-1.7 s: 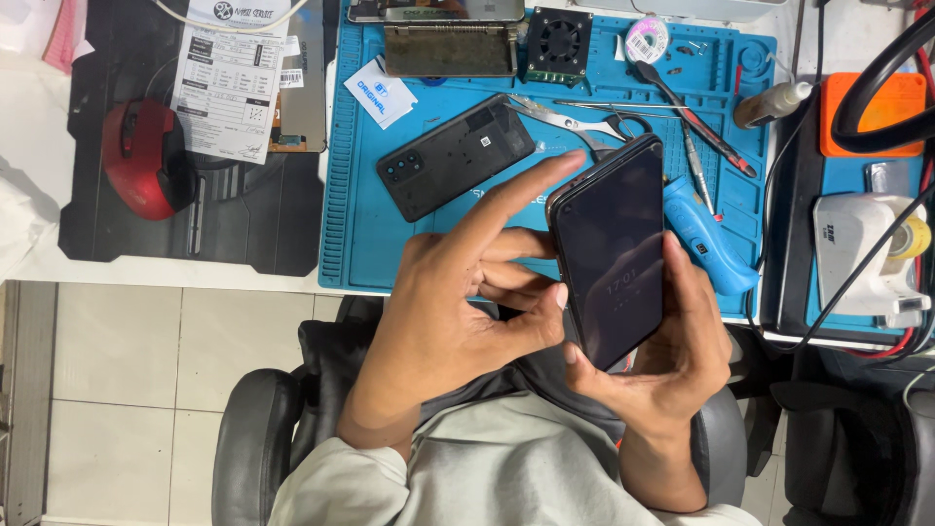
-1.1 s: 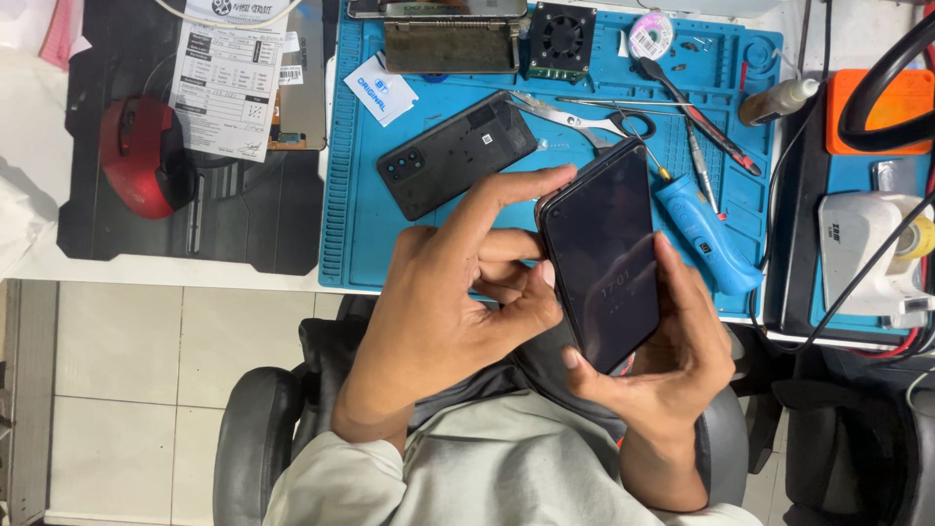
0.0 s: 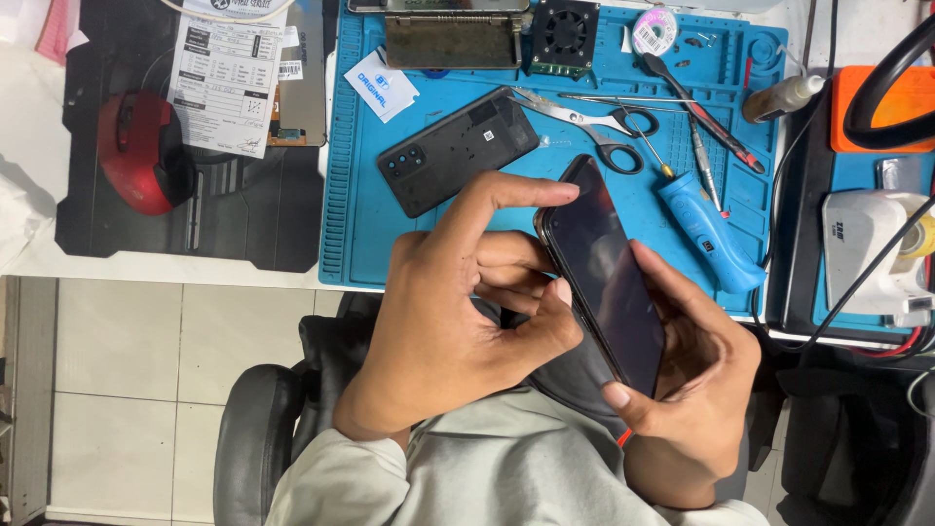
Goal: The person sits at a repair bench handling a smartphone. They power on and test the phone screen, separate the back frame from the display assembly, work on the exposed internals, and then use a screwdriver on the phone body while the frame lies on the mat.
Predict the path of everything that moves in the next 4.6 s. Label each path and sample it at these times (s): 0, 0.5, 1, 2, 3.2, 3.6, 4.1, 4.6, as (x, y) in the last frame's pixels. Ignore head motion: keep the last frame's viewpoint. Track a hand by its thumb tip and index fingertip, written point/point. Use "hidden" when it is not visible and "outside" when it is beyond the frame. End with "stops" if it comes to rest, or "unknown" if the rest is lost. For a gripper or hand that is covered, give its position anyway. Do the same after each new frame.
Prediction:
black smartphone: (602, 278) (626, 286) (615, 274) (607, 258) (590, 287) (581, 290) (580, 283) (582, 293)
left hand: (572, 291)/(565, 191) (554, 300)/(563, 200) (555, 304)/(545, 199) (554, 291)/(541, 186) (533, 328)/(545, 319) (533, 326)/(526, 322) (539, 310)/(536, 292) (525, 319)/(532, 302)
right hand: (607, 383)/(645, 248) (584, 370)/(704, 274) (582, 361)/(694, 258) (595, 354)/(666, 231) (615, 382)/(615, 253) (606, 383)/(601, 254) (592, 384)/(595, 253) (594, 395)/(592, 262)

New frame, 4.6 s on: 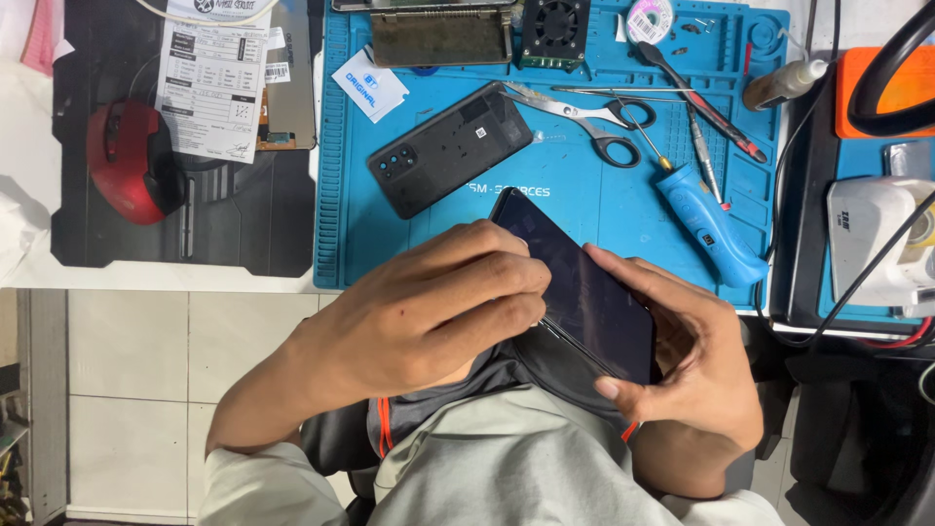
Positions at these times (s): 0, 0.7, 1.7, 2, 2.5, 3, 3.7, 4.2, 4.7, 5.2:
black smartphone: (580, 291) (579, 289) (586, 282) (582, 280) (578, 282) (577, 270) (579, 290) stops
left hand: (521, 319)/(527, 302) (513, 322)/(528, 313) (583, 321)/(551, 198) (577, 314)/(555, 185) (563, 308)/(552, 195) (576, 343)/(558, 266) (565, 334)/(595, 326) (565, 340)/(548, 211) (558, 340)/(556, 216) (543, 325)/(562, 206)
right hand: (595, 392)/(590, 257) (592, 389)/(595, 255) (621, 377)/(609, 241) (610, 379)/(605, 241) (602, 381)/(603, 246) (591, 378)/(620, 246) (594, 384)/(608, 252) (595, 390)/(611, 252) (593, 392)/(613, 253) (587, 385)/(609, 250)

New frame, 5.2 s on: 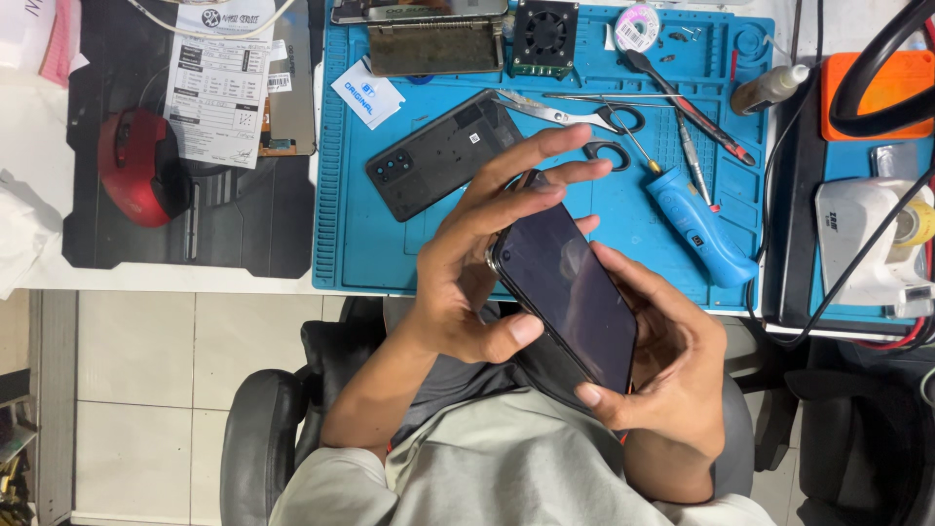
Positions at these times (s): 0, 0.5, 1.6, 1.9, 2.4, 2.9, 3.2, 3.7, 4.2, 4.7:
left hand: (533, 323)/(549, 206) (537, 328)/(550, 212) (515, 313)/(545, 209) (510, 315)/(539, 181) (524, 315)/(549, 191) (522, 315)/(542, 193) (536, 329)/(545, 199) (532, 331)/(545, 197) (531, 327)/(542, 186) (523, 310)/(542, 183)
right hand: (581, 386)/(603, 252) (578, 387)/(601, 253) (546, 379)/(588, 251) (545, 381)/(588, 252) (546, 379)/(592, 250) (550, 377)/(590, 251) (546, 375)/(595, 249) stops

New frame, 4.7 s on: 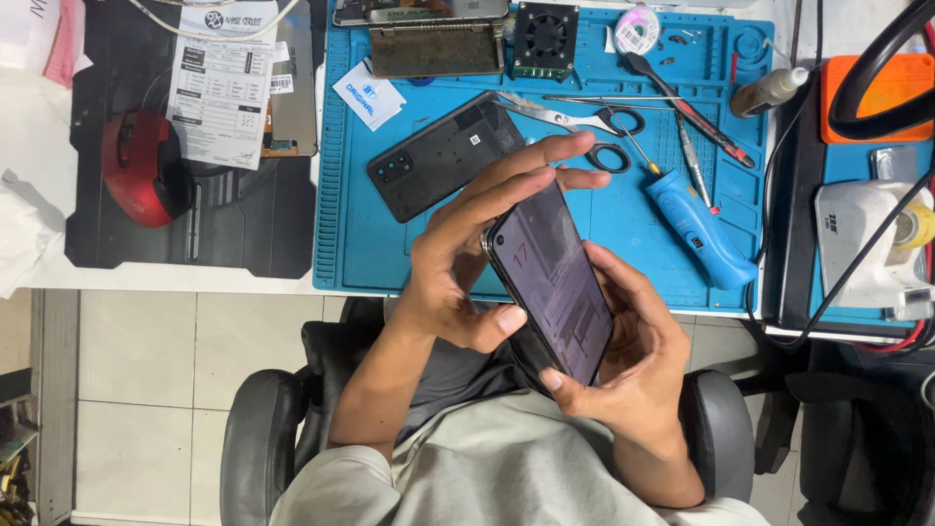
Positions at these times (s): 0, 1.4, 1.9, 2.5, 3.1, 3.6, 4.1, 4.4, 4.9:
black smartphone: (551, 281) (584, 193) (583, 237) (577, 248) (584, 247) (507, 171) (513, 182) (520, 179) (524, 178)
left hand: (522, 311)/(542, 185) (594, 263)/(591, 135) (584, 298)/(555, 129) (577, 311)/(548, 145) (529, 289)/(586, 201) (322, 156)/(441, 77) (554, 144)/(499, 73) (555, 136)/(512, 65) (570, 138)/(525, 80)
right hand: (543, 369)/(594, 248) (559, 306)/(601, 211) (633, 242)/(641, 81) (584, 254)/(585, 129) (648, 242)/(611, 201) (609, 259)/(601, 220) (588, 270)/(585, 238) (585, 291)/(588, 240) (586, 298)/(596, 241)

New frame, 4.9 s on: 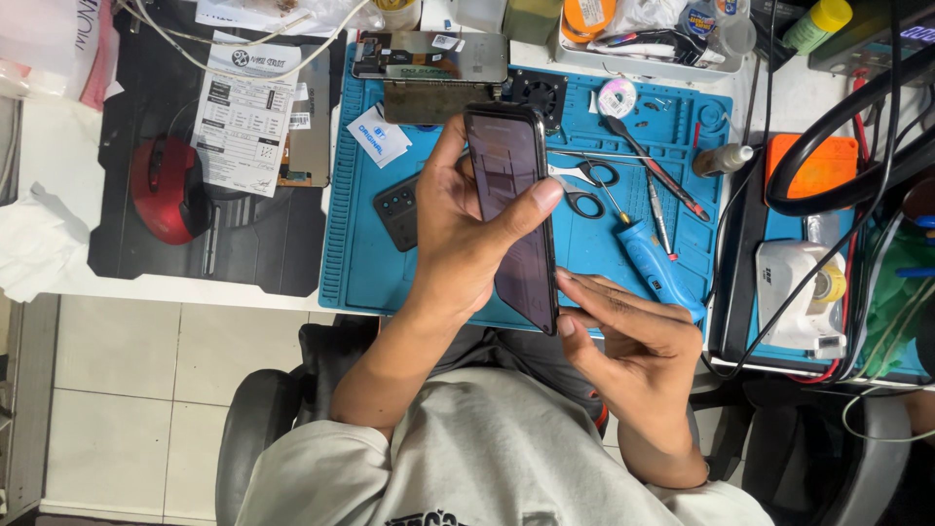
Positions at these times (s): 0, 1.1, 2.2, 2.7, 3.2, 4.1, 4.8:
black smartphone: (513, 219) (517, 226) (501, 250) (496, 251) (492, 253) (497, 254) (514, 266)
left hand: (554, 192)/(519, 137) (570, 214)/(528, 139) (558, 228)/(487, 170) (547, 227)/(482, 175) (536, 235)/(480, 177) (541, 252)/(490, 186) (563, 285)/(501, 198)
right hand: (561, 325)/(572, 276) (563, 307)/(580, 257) (570, 324)/(583, 269) (569, 321)/(579, 272) (556, 328)/(568, 277) (551, 339)/(560, 284) (565, 321)/(575, 265)

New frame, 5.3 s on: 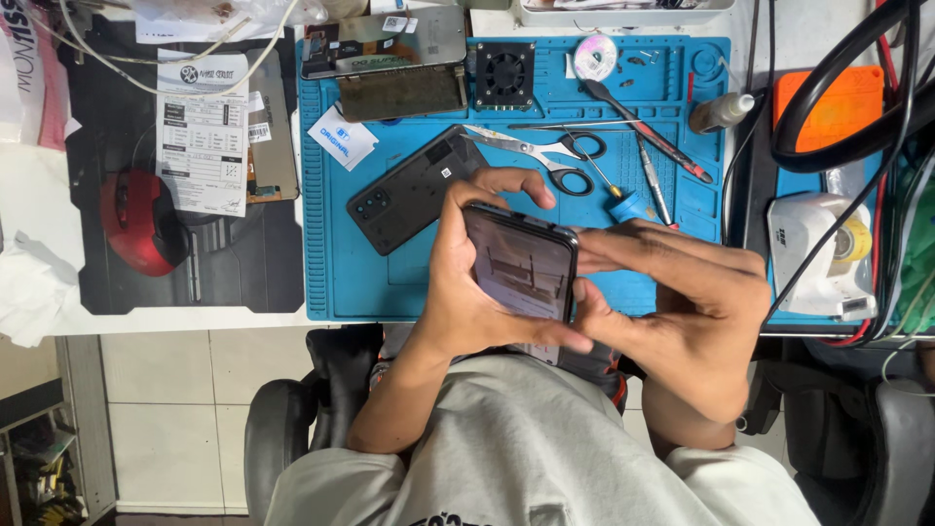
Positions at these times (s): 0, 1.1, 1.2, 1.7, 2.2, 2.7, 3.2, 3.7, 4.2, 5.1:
black smartphone: (522, 273) (540, 283) (538, 281) (538, 284) (547, 287) (562, 284) (579, 280) (522, 256) (536, 260) (518, 257)
left hand: (582, 345)/(509, 217) (589, 319)/(528, 238) (588, 316)/(527, 235) (583, 318)/(526, 239) (576, 321)/(549, 246) (560, 319)/(566, 213) (543, 273)/(602, 239) (557, 264)/(633, 261) (498, 246)/(495, 234) (484, 234)/(511, 225)
right hand: (576, 286)/(590, 233) (611, 279)/(615, 256) (608, 283)/(611, 254) (611, 290)/(614, 272) (623, 292)/(612, 261) (611, 278)/(601, 218) (608, 282)/(610, 253) (611, 289)/(603, 258) (606, 286)/(590, 261) (558, 276)/(535, 245)

